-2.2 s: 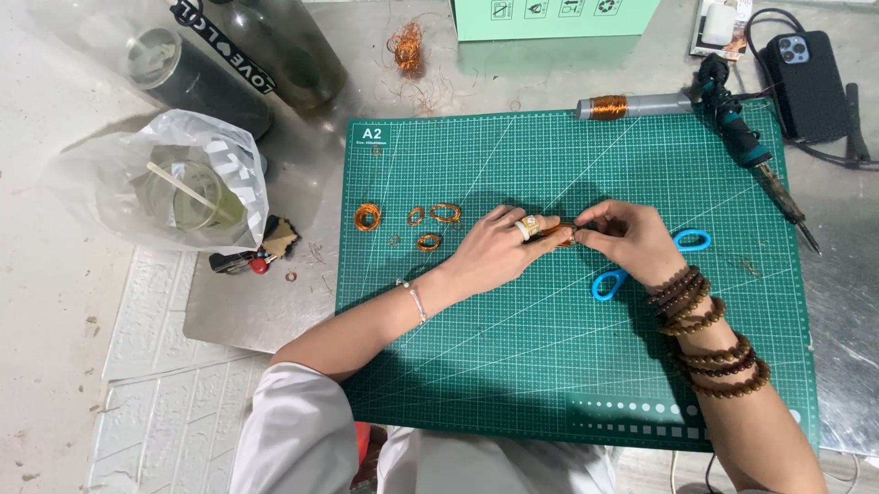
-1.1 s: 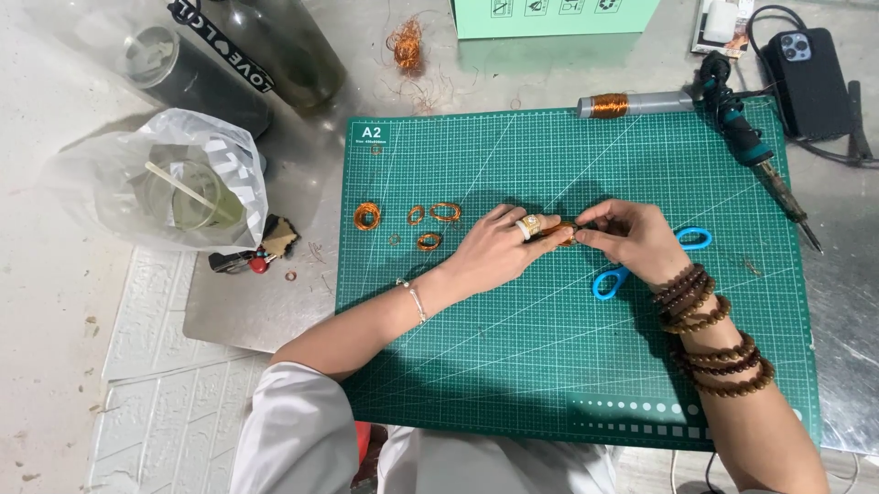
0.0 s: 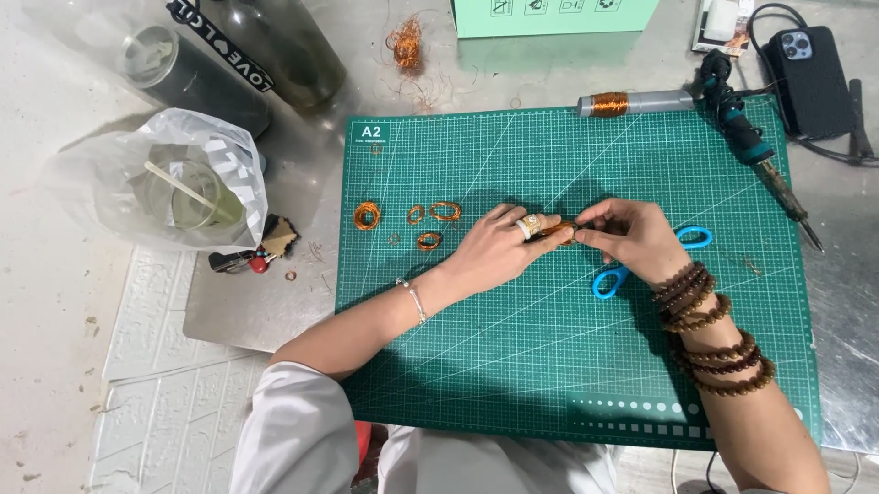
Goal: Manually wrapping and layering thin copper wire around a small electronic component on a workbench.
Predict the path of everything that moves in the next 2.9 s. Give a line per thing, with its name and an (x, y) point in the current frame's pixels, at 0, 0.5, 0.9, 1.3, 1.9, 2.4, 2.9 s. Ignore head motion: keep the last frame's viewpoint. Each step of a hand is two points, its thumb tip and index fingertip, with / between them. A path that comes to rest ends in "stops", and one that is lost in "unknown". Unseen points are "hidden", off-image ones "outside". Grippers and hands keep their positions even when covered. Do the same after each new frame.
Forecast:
left hand: (540, 243)/(565, 231) (536, 243)/(565, 232) (546, 242)/(567, 228) (549, 232)/(551, 228) (544, 226)/(551, 218) (549, 233)/(554, 224) (555, 235)/(552, 234)

